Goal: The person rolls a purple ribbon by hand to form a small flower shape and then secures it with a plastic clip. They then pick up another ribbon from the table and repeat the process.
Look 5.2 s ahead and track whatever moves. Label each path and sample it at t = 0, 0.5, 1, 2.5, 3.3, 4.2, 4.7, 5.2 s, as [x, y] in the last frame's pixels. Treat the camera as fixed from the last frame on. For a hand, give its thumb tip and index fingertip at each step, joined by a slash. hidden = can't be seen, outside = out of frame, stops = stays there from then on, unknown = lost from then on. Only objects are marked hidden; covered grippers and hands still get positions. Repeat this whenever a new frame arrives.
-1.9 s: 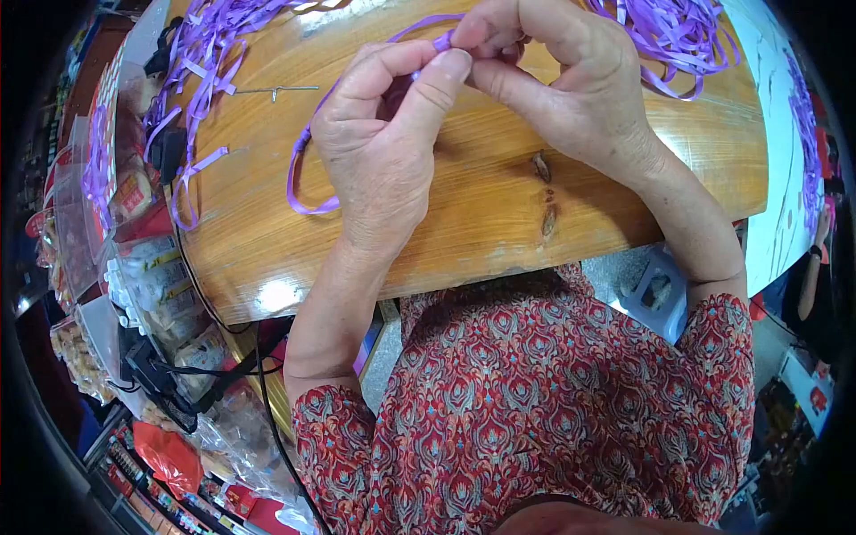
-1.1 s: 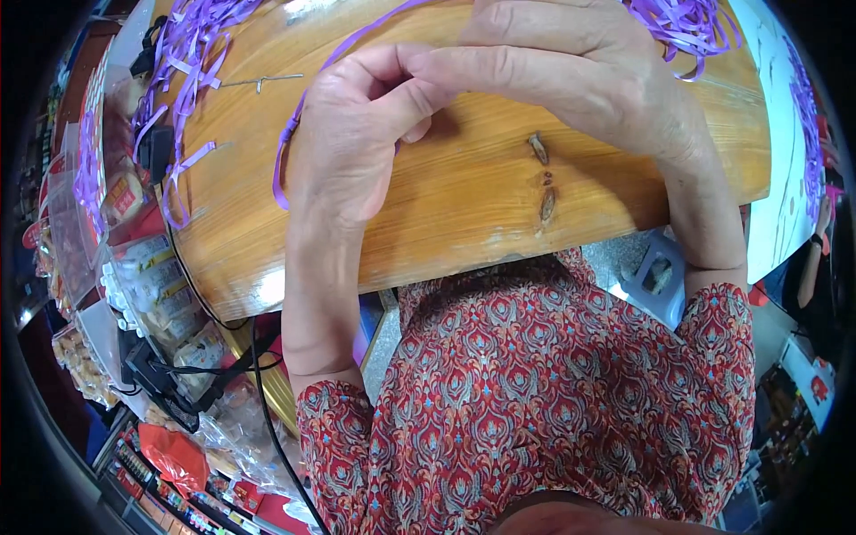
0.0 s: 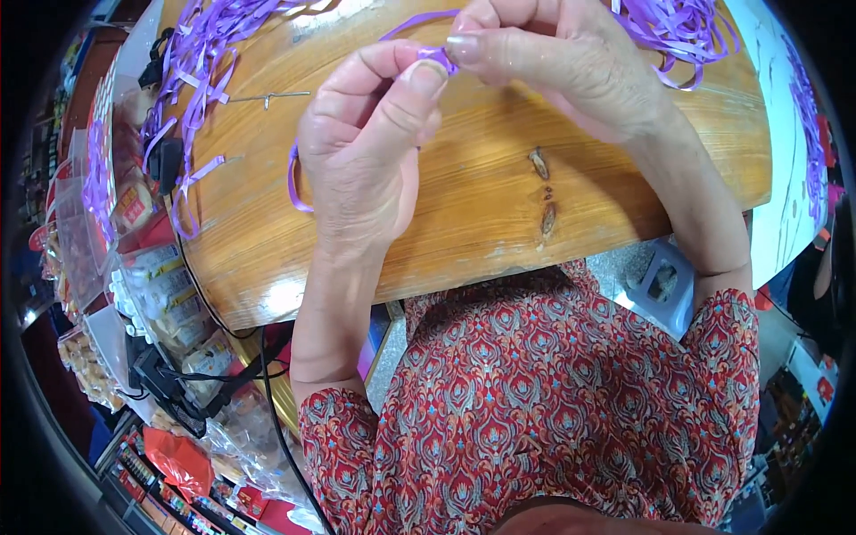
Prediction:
purple ribbon with plastic clip: [294, 155] [285, 150] [288, 148] [284, 163] [286, 172] [287, 191] [421, 79] [448, 133]
left hand: [418, 70]/[425, 49] [412, 78]/[415, 61] [422, 83]/[419, 60] [434, 91]/[423, 60] [434, 87]/[423, 58] [432, 90]/[422, 68] [353, 47]/[350, 32] [336, 15]/[337, 4]
right hand: [468, 36]/[461, 48] [470, 68]/[453, 53] [485, 69]/[461, 18] [514, 87]/[514, 78] [495, 75]/[468, 28] [484, 50]/[476, 37] outside outside

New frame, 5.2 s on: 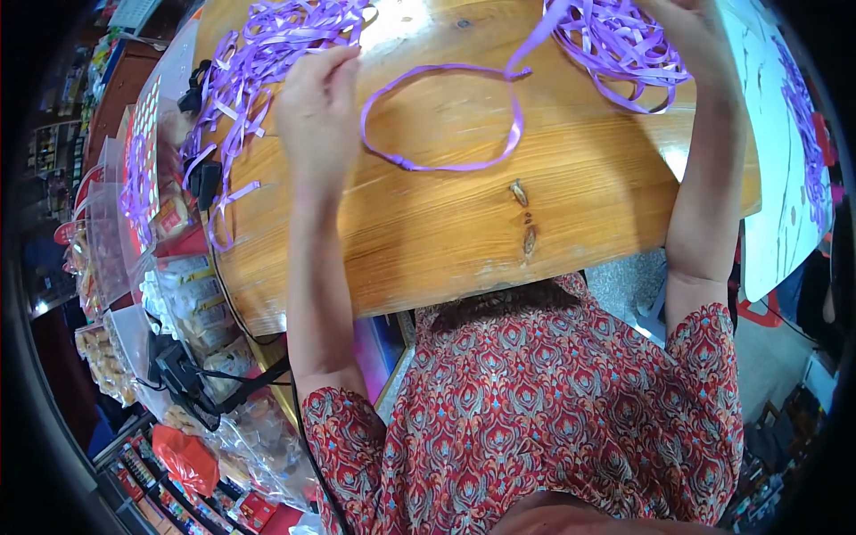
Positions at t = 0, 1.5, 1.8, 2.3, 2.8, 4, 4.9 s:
purple ribbon with plastic clip: hidden [452, 169] [501, 107] [478, 109] [412, 92] [424, 209] [416, 240]
left hand: [353, 63]/[354, 53] [362, 222]/[356, 221] [273, 231]/[271, 230] [222, 249]/[224, 242] [183, 235]/[199, 225] [359, 219]/[332, 165] [402, 246]/[395, 242]
right hand: outside [564, 143]/[556, 123] [732, 74]/[734, 65] [763, 86]/[759, 70] [753, 68]/[735, 38] [401, 242]/[369, 201] [423, 256]/[385, 226]

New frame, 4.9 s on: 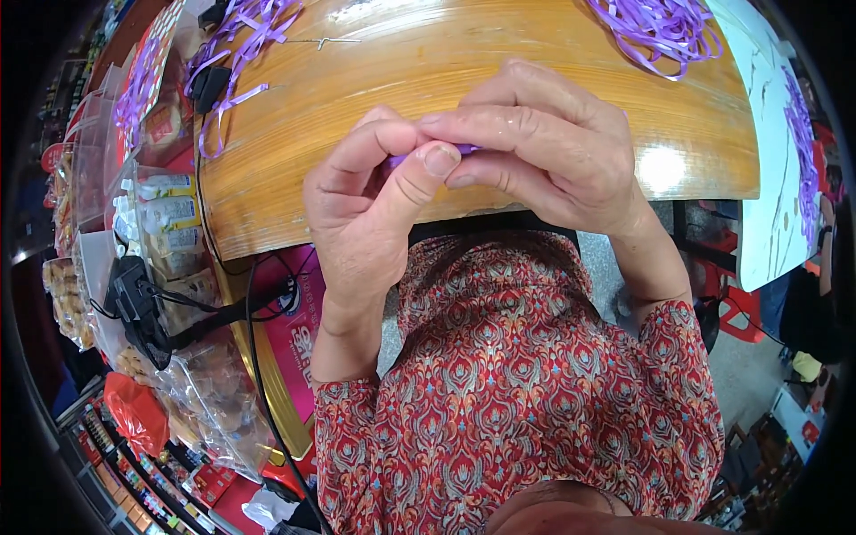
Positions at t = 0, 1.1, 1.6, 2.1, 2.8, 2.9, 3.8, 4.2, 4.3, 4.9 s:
purple ribbon with plastic clip: [463, 150] [477, 151] [477, 150] [470, 126] [499, 133] [496, 127] [510, 148] [511, 151] [511, 153] [515, 168]
left hand: [443, 156]/[437, 149] [417, 126]/[417, 96] [455, 132]/[439, 110] [482, 137]/[459, 126] [499, 162]/[489, 153] [483, 149]/[480, 147] [423, 131]/[435, 118] [456, 146]/[447, 126] [459, 147]/[447, 124] [466, 153]/[461, 139]
right hand: [462, 174]/[439, 119] [525, 66]/[475, 29] [494, 98]/[455, 48] [504, 76]/[457, 27] [566, 33]/[532, 40] [530, 35]/[498, 40] [506, 120]/[497, 97] [506, 125]/[495, 96] [507, 130]/[495, 99] [499, 138]/[490, 114]

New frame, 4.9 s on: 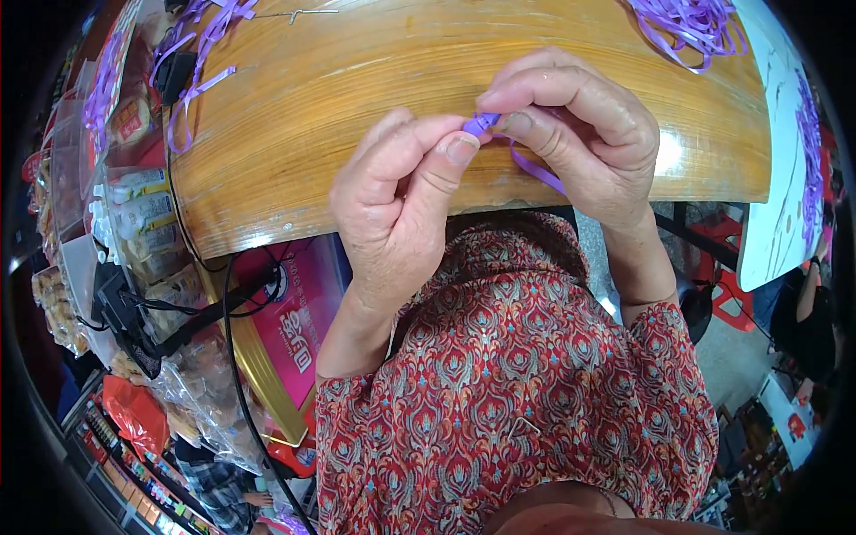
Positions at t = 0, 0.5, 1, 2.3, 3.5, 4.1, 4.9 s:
purple ribbon with plastic clip: [522, 159] [526, 167] [533, 175] [539, 152] [562, 187] [552, 188] [547, 201]
left hand: [466, 139]/[461, 123] [476, 145]/[472, 129] [499, 154]/[491, 136] [552, 265]/[545, 241] [555, 214]/[546, 190] [546, 213]/[546, 194] [549, 222]/[544, 196]
right hand: [505, 126]/[496, 100] [507, 134]/[503, 109] [529, 162]/[527, 119] [576, 263]/[577, 237] [589, 201]/[583, 151] [577, 203]/[578, 172] [577, 206]/[575, 189]

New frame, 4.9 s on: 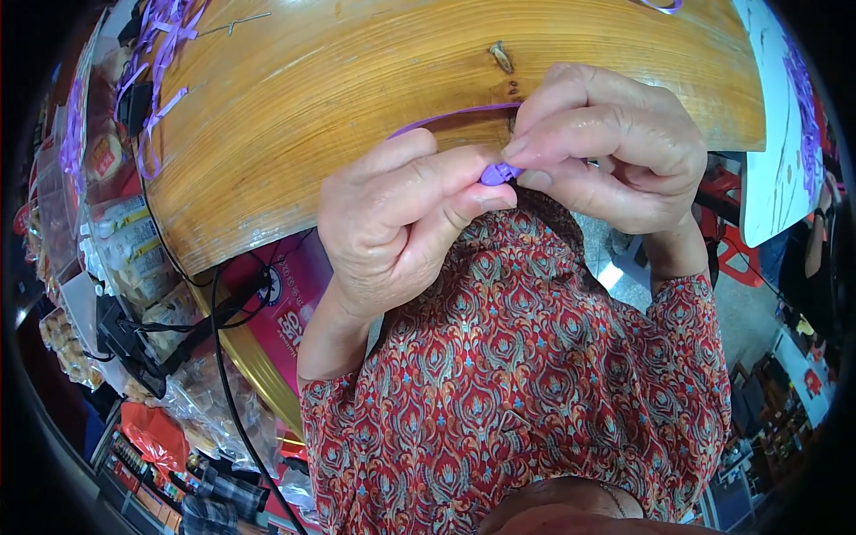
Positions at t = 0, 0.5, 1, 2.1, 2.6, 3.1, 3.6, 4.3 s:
purple ribbon with plastic clip: [500, 173] [501, 176] [507, 200] [515, 157] [515, 182] [483, 110] [482, 134] [494, 93]
left hand: [508, 195]/[497, 167] [511, 202]/[503, 169] [521, 222]/[511, 194] [525, 189]/[517, 155] [528, 210]/[514, 178] [520, 218]/[504, 187] [508, 193]/[501, 179] [479, 124]/[470, 97]
right hand: [539, 174]/[528, 154] [539, 179]/[522, 156] [545, 203]/[532, 180] [547, 181]/[534, 133] [541, 207]/[532, 164] [535, 202]/[540, 179] [534, 180]/[530, 183] [515, 111]/[507, 121]

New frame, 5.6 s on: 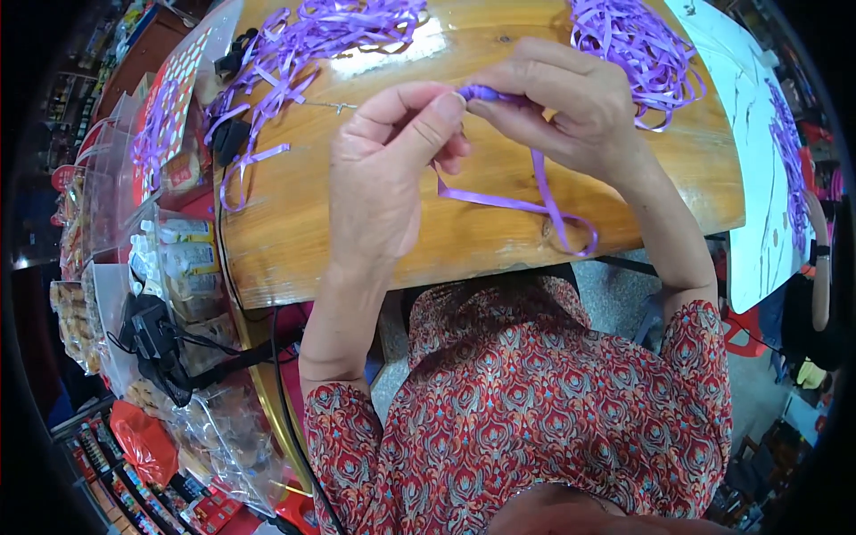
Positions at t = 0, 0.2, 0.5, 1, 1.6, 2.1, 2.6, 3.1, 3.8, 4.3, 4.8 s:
purple ribbon with plastic clip: [535, 207] [517, 173] [510, 164] [504, 160] [513, 159] [509, 156] [516, 154] [523, 153] [517, 148] [520, 152] [523, 153]
left hand: [453, 105]/[456, 95] [431, 63]/[435, 55] [443, 65]/[444, 54] [451, 83]/[447, 66] [454, 85]/[447, 65] [466, 88]/[458, 70] [465, 87]/[459, 70] [470, 95]/[465, 77] [474, 100]/[464, 85] [486, 109]/[476, 93] [496, 132]/[489, 115]
right hand: [488, 109]/[481, 81] [480, 81]/[453, 39] [496, 65]/[466, 32] [495, 88]/[465, 55] [504, 83]/[491, 48] [502, 88]/[487, 58] [507, 89]/[491, 64] [504, 92]/[491, 67] [506, 98]/[493, 66] [508, 99]/[500, 63] [518, 127]/[508, 93]

